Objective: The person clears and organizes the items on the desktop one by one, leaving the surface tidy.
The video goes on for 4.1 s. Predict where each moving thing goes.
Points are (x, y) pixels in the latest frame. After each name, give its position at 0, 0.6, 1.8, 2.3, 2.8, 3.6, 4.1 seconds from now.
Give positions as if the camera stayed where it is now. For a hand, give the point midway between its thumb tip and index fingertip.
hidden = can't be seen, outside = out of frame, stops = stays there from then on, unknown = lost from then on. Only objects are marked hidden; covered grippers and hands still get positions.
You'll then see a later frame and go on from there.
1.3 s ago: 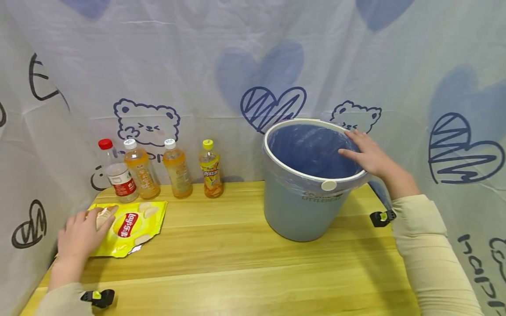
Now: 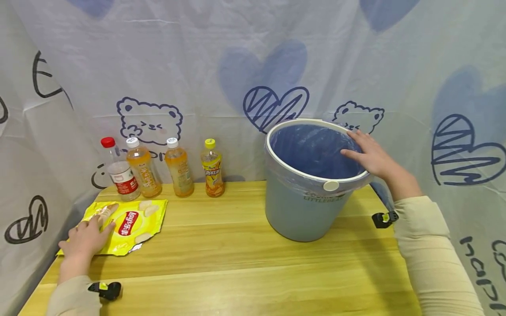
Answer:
yellow Lay's chip bag: (124, 227) (124, 227) (129, 228) (132, 226) (134, 219) (144, 207) (149, 200)
left hand: (113, 215) (108, 219) (102, 219) (100, 209) (103, 198) (114, 185) (124, 182)

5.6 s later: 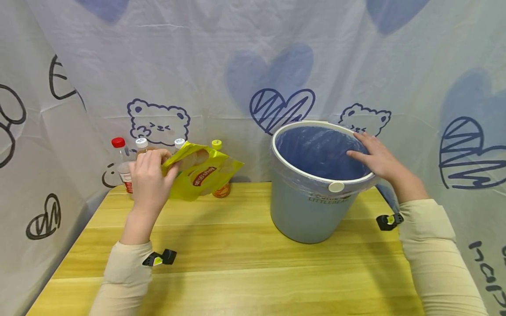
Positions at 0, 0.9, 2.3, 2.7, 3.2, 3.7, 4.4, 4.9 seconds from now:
yellow Lay's chip bag: (199, 172) (218, 141) (266, 135) (276, 146) (286, 153) (288, 152) (298, 159) (298, 159)
left hand: (176, 159) (191, 131) (231, 135) (243, 138) (254, 140) (259, 143) (257, 148) (247, 154)

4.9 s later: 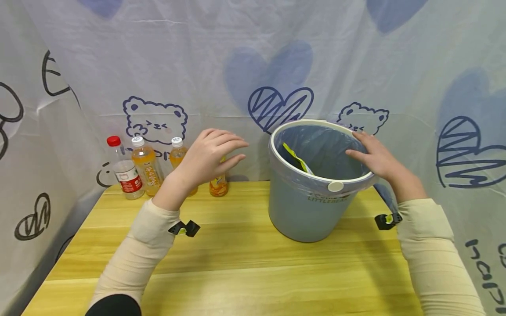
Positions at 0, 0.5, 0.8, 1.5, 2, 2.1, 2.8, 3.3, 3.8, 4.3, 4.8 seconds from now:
yellow-capped iced tea bottle: (218, 180) (218, 180) (218, 180) (218, 180) (218, 180) (218, 180) (218, 180) (222, 167) (224, 171) (223, 173) (228, 174)
left hand: (246, 152) (229, 155) (220, 156) (209, 153) (210, 152) (211, 152) (216, 154) (218, 155) (219, 160) (221, 162) (223, 162)

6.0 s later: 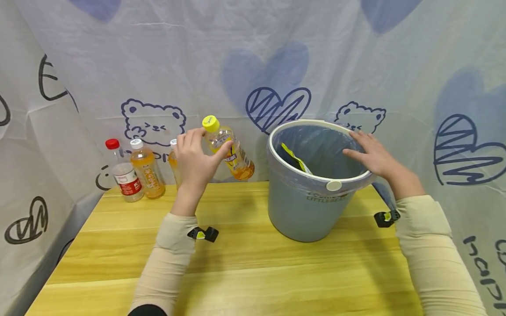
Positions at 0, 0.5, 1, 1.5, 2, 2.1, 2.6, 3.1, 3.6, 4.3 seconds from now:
yellow-capped iced tea bottle: (230, 150) (229, 137) (224, 124) (238, 123) (265, 135) (269, 137) (281, 143) (299, 164) stops
left hand: (221, 139) (215, 129) (208, 122) (221, 123) (245, 132) (249, 134) (258, 137) (261, 136) (258, 143) (239, 156)

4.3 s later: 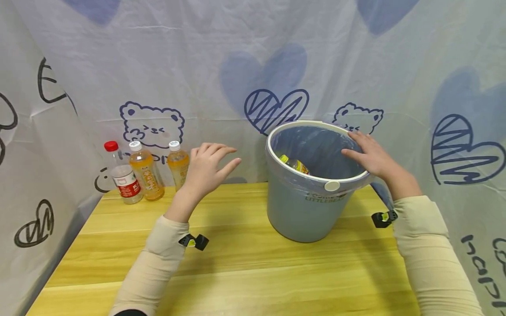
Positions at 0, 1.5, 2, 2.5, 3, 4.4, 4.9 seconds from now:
white-capped bottle with orange label: (179, 168) (179, 168) (179, 168) (187, 175) (187, 176) (212, 175) (226, 162)
left hand: (238, 157) (178, 159) (178, 159) (180, 160) (182, 162) (211, 162) (225, 158)

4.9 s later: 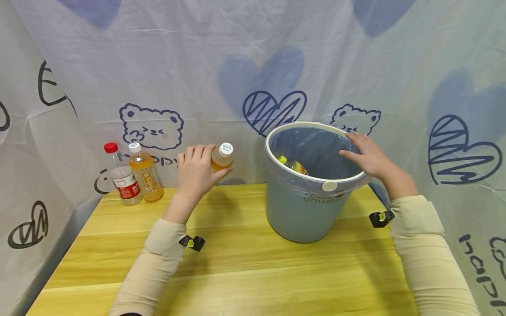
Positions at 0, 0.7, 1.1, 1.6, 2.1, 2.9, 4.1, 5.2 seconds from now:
white-capped bottle with orange label: (221, 159) (235, 150) (240, 145) (247, 142) (250, 135) (271, 136) (280, 146) hidden
left hand: (224, 159) (237, 151) (241, 145) (248, 143) (253, 145) (263, 147) (270, 151) (259, 162)

